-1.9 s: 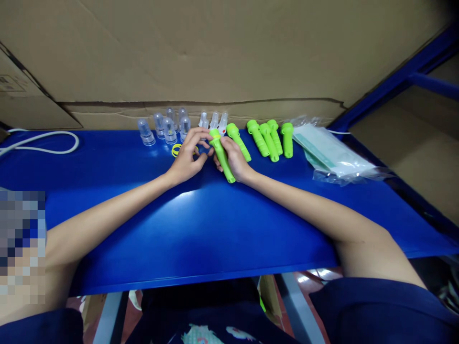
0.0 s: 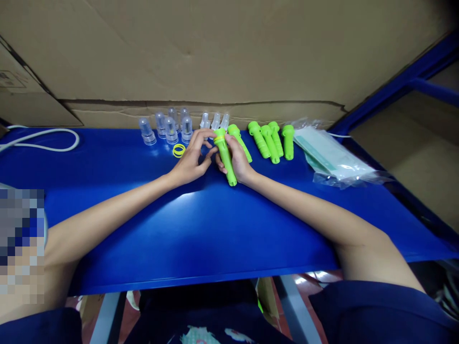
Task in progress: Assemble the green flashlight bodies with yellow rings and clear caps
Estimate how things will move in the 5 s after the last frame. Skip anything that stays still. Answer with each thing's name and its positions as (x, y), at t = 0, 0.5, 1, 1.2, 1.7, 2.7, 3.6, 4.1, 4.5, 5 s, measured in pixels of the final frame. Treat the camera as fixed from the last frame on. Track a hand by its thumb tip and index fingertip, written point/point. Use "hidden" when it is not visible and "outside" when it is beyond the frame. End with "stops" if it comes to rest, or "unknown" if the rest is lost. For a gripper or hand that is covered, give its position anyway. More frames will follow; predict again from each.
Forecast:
green flashlight body: (226, 158) (227, 158) (227, 159) (225, 161) (225, 161) (224, 161) (223, 158) (223, 159) (221, 159) (247, 115)
left hand: (215, 154)/(217, 138) (213, 159)/(216, 143) (214, 160)/(218, 143) (216, 156)/(215, 145) (216, 157)/(219, 143) (213, 153)/(212, 133) (210, 155)/(216, 140) (207, 156)/(216, 141) (213, 154)/(213, 136) (207, 159)/(217, 136)

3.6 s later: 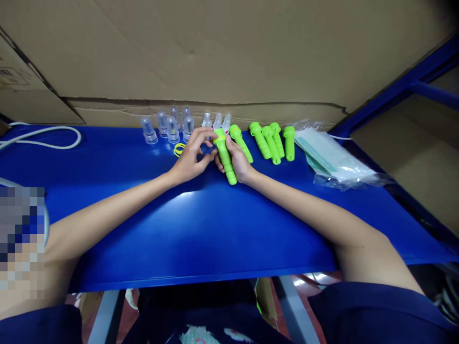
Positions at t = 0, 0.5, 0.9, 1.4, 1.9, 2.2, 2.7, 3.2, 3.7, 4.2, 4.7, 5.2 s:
green flashlight body: (225, 157) (225, 158) (223, 158) (249, 115) (249, 133) (249, 139) stops
green flashlight body: (260, 140) (260, 140) (260, 140) hidden hidden hidden (262, 142) (244, 150) (222, 159) stops
yellow ring: (179, 148) (179, 148) (179, 148) (179, 148) (179, 148) (179, 148) (199, 149) (206, 140) (202, 134) stops
left hand: (211, 154)/(217, 139) (208, 156)/(218, 140) (214, 153)/(215, 135) (208, 158)/(218, 136) (206, 157)/(219, 143) (203, 153)/(213, 141) (196, 153)/(201, 147) (200, 144)/(205, 139) (199, 135)/(199, 129) (201, 138)/(200, 130) (204, 144)/(203, 133) (202, 142)/(202, 132)
right hand: (222, 131)/(214, 144) (223, 128)/(214, 146) (217, 134)/(220, 141) (253, 109)/(252, 97) (242, 126)/(246, 117) (247, 133)/(250, 126) (256, 135)/(261, 126) unknown

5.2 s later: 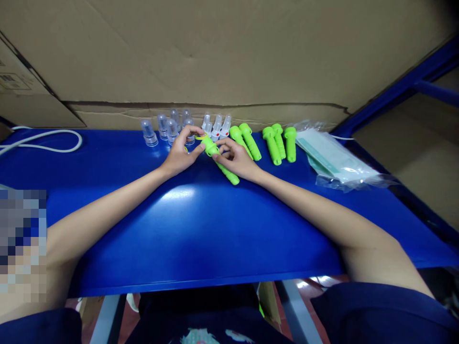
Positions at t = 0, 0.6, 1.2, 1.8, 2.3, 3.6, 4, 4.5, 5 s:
green flashlight body: (220, 161) (221, 160) (223, 166) (223, 164) (217, 163) (192, 160) stops
yellow ring: (201, 139) (206, 139) (209, 144) (210, 141) (206, 139) (200, 134) (203, 132) stops
left hand: (203, 145)/(203, 135) (207, 144)/(201, 136) (211, 152)/(207, 141) (209, 147)/(207, 136) (209, 145)/(207, 127) (205, 141)/(198, 127) (205, 139)/(202, 131) (206, 138)/(204, 132) (205, 133)/(204, 130)
right hand: (210, 158)/(213, 148) (211, 157)/(213, 149) (210, 160)/(207, 142) (210, 158)/(211, 141) (206, 154)/(201, 136) (197, 149)/(205, 136) stops

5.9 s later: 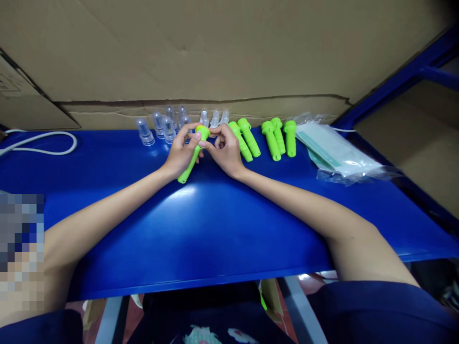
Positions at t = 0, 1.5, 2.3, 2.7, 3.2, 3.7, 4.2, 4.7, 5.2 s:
left hand: (204, 131)/(201, 127) (199, 126)/(192, 123) (197, 126)/(192, 130) (196, 125)/(191, 135) (198, 125)/(194, 129) (199, 125)/(196, 129) (199, 124)/(195, 127) (200, 125)/(200, 125) (201, 126)/(203, 133)
right hand: (197, 140)/(207, 136) (199, 139)/(204, 135) (197, 141)/(203, 133) (199, 142)/(199, 127) (197, 150)/(194, 129) (200, 148)/(198, 142) (202, 143)/(200, 137) (205, 139)/(206, 132) (204, 137)/(206, 138)

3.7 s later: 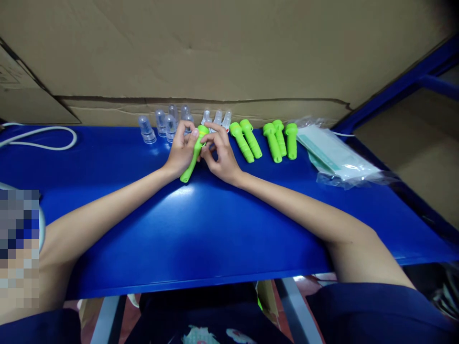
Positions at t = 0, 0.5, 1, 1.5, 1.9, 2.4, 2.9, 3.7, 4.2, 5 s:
yellow ring: (203, 130) (203, 129) (206, 135) (203, 136) (203, 140) (199, 140) (195, 138) (195, 133) (200, 133) (202, 135)
left hand: (201, 124)/(198, 128) (201, 124)/(197, 126) (203, 124)/(203, 124) (203, 126)/(206, 133) (204, 127)/(202, 136) (197, 131)/(199, 133) (192, 122)/(195, 132) (191, 126)/(196, 130) (197, 127)/(202, 129) (200, 129)/(204, 133)
right hand: (202, 148)/(200, 141) (204, 143)/(202, 136) (207, 139)/(209, 132) (206, 137)/(208, 137) (208, 136)/(209, 139) (207, 137)/(207, 135) (204, 141)/(201, 138) (199, 149)/(198, 135) (201, 146)/(203, 134) (200, 146)/(206, 136)

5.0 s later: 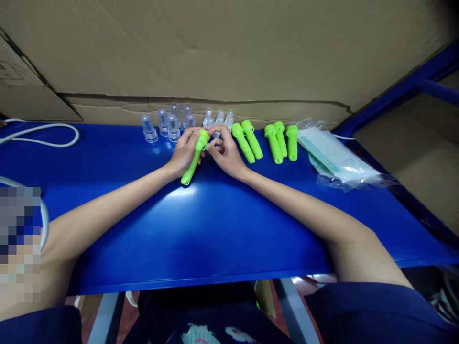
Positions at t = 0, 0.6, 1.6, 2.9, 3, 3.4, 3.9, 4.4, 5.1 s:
yellow ring: (204, 135) (206, 136) (207, 139) (196, 135) stops
left hand: (202, 128)/(206, 132) (203, 133)/(207, 133) (205, 136)/(209, 135) (194, 126)/(195, 135) (191, 128)/(194, 135) (191, 129)/(194, 136) (194, 125)/(194, 137) stops

